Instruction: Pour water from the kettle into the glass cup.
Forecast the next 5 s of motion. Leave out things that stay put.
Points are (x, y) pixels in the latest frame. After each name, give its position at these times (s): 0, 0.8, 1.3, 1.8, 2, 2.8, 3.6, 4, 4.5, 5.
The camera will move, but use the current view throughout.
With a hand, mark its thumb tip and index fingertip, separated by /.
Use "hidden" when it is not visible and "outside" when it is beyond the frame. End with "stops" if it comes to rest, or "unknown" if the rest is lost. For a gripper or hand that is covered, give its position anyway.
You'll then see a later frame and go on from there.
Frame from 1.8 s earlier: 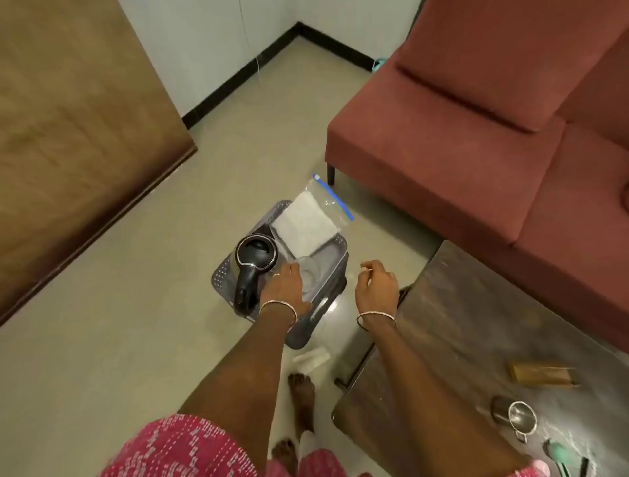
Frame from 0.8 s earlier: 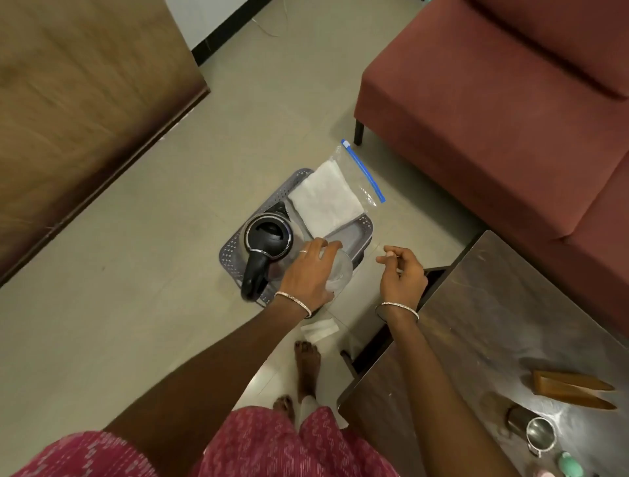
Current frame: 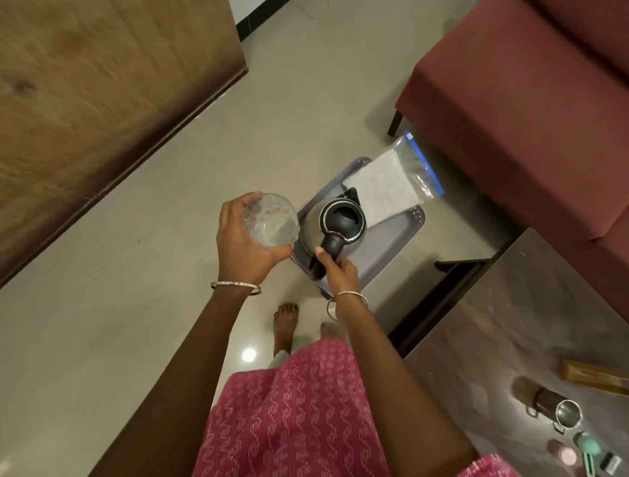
clear glass cup: (271, 220) (284, 189) (291, 168) (312, 178) (314, 189) (339, 222) (342, 223) (348, 218) (353, 213) (357, 218)
steel kettle with black handle: (334, 226) (351, 215) (382, 199) (423, 245) (438, 268) (489, 314) (506, 329) (522, 322) (538, 321) (545, 318)
left hand: (294, 246)/(260, 197) (299, 220)/(280, 166) (308, 205)/(287, 147) (332, 220)/(312, 143) (337, 231)/(317, 151) (358, 262)/(345, 183) (361, 266)/(349, 186) (371, 262)/(356, 180) (376, 255)/(362, 175) (382, 257)/(367, 181)
right hand: (317, 249)/(319, 261) (352, 243)/(360, 253) (396, 195)/(436, 216) (424, 227)/(488, 235) (438, 251)/(508, 258) (479, 308)/(580, 294) (494, 329)/(608, 314) (509, 311)/outside (533, 304)/outside (538, 311)/outside

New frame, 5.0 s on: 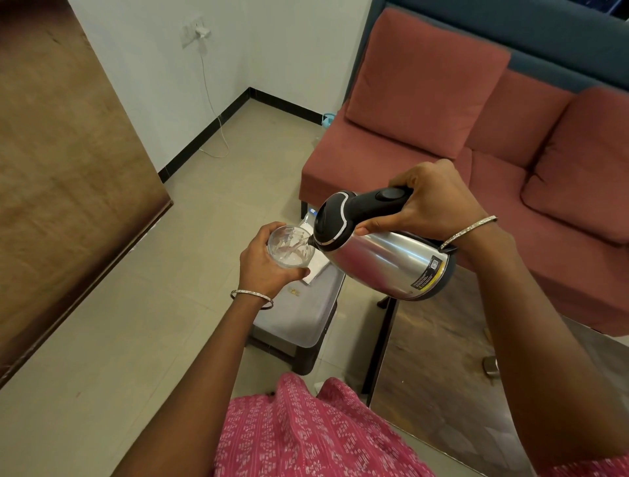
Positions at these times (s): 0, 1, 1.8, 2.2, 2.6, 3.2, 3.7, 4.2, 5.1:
clear glass cup: (290, 247) (297, 254) (297, 257) (293, 257) (291, 256) (289, 253) stops
steel kettle with black handle: (381, 247) (394, 259) (395, 264) (388, 265) (382, 262) (377, 254) (379, 249) (382, 248) (372, 236)
left hand: (313, 266)/(288, 227) (320, 274)/(295, 234) (320, 279)/(291, 235) (315, 280)/(287, 238) (313, 277)/(283, 236) (312, 274)/(282, 234) stops
right hand: (356, 229)/(397, 217) (368, 241)/(418, 225) (368, 246)/(423, 227) (361, 247)/(417, 227) (355, 245)/(410, 223) (351, 240)/(404, 219) (351, 237)/(408, 214) (355, 237)/(407, 214) (346, 228)/(398, 207)

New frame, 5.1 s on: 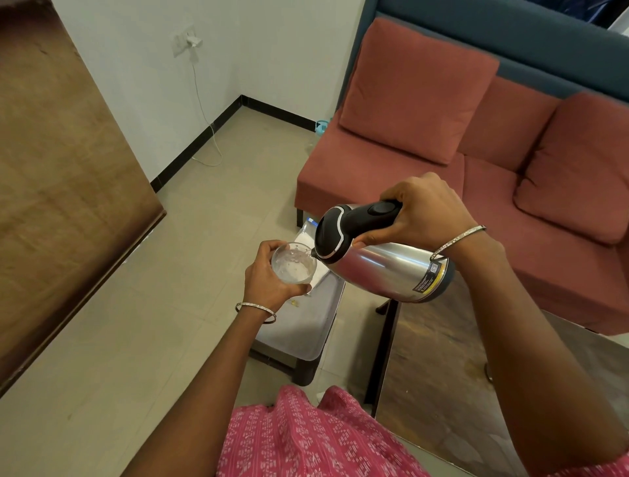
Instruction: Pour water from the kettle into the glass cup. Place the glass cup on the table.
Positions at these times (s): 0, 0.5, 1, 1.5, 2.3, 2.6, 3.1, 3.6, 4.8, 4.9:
clear glass cup: (294, 265) (283, 258) (243, 266) (226, 275) (233, 291) (235, 298) (226, 301) (290, 320) outside outside
steel kettle with black handle: (381, 255) (362, 260) (312, 279) (290, 294) (288, 313) (283, 301) (289, 295) (279, 298) stops
left hand: (314, 286)/(286, 245) (303, 282)/(276, 243) (262, 291)/(235, 257) (246, 301)/(216, 269) (253, 319)/(224, 285) (253, 325)/(224, 293) (246, 326)/(213, 293) (305, 346)/(277, 304) outside outside
right hand: (353, 246)/(405, 222) (354, 232)/(376, 224) (309, 250)/(325, 262) (288, 278)/(296, 284) (283, 319)/(296, 330) (271, 310)/(280, 318) (252, 292)/(261, 301) (311, 331)/(304, 324) outside outside

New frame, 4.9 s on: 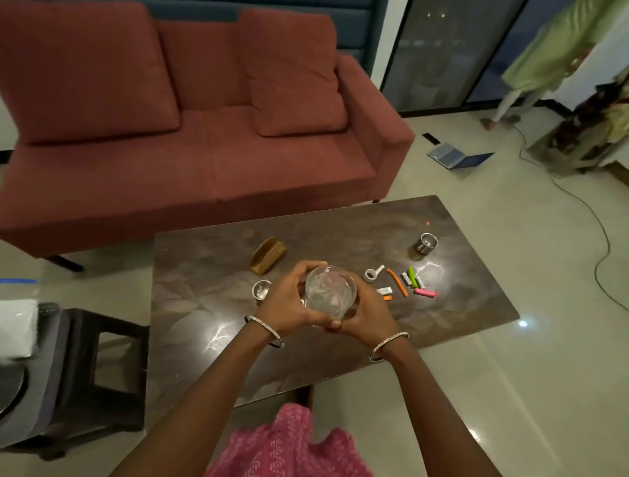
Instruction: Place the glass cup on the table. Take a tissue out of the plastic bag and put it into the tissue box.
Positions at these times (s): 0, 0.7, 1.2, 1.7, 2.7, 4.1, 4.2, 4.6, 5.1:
clear glass cup: (330, 291) (355, 226) (354, 241) (348, 251) stops
left hand: (339, 328)/(326, 269) (367, 235)/(352, 208) (363, 248)/(348, 229) (355, 257)/(340, 239) (331, 270)/(333, 268) outside outside outside outside
right hand: (319, 327)/(331, 276) (355, 235)/(358, 212) (354, 243)/(355, 228) (347, 249)/(348, 236) (363, 271)/(358, 272) (14, 330)/(12, 333) (6, 313)/(4, 317) (1, 278)/(10, 270) (15, 283)/(23, 280)

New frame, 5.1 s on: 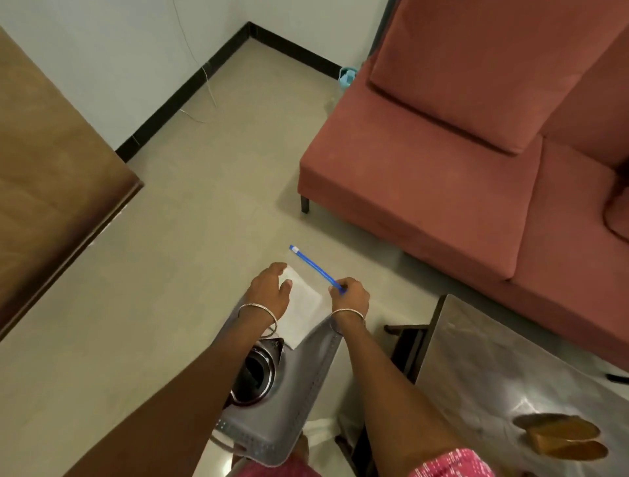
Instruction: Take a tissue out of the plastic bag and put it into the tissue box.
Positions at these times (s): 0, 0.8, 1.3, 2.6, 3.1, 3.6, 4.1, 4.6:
blue-zip plastic bag of tissues: (306, 299) (360, 346) outside outside outside outside outside outside
left hand: (287, 282)/(284, 267) (318, 290)/(327, 267) outside outside outside outside outside outside
right hand: (333, 287)/(337, 284) (408, 381)/(409, 373) outside outside outside outside outside outside

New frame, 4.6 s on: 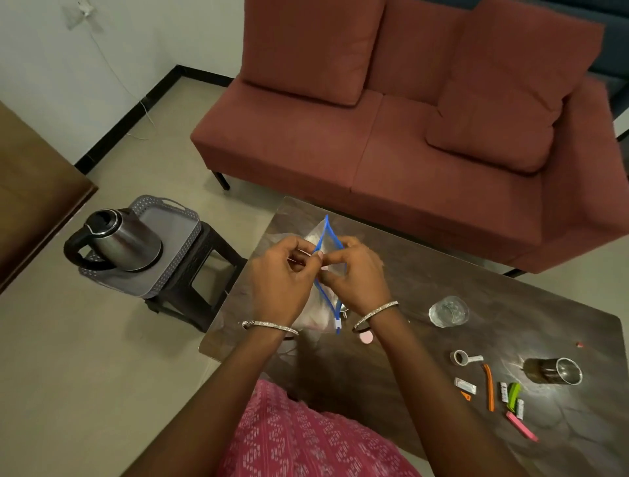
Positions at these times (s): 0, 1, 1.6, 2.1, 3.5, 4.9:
blue-zip plastic bag of tissues: (321, 280) (276, 228) (263, 221) (262, 222) (256, 262) (269, 303)
white tissue: hidden hidden hidden hidden (381, 207) (302, 254)
left hand: (318, 253)/(316, 253) (241, 227)/(245, 219) (227, 223)/(228, 210) (222, 217)/(230, 210) (229, 263)/(239, 262) (257, 283)/(251, 284)
right hand: (315, 269)/(310, 260) (288, 220)/(293, 204) (277, 202)/(279, 204) (269, 212)/(283, 210) (414, 189)/(422, 175) (317, 248)/(320, 239)

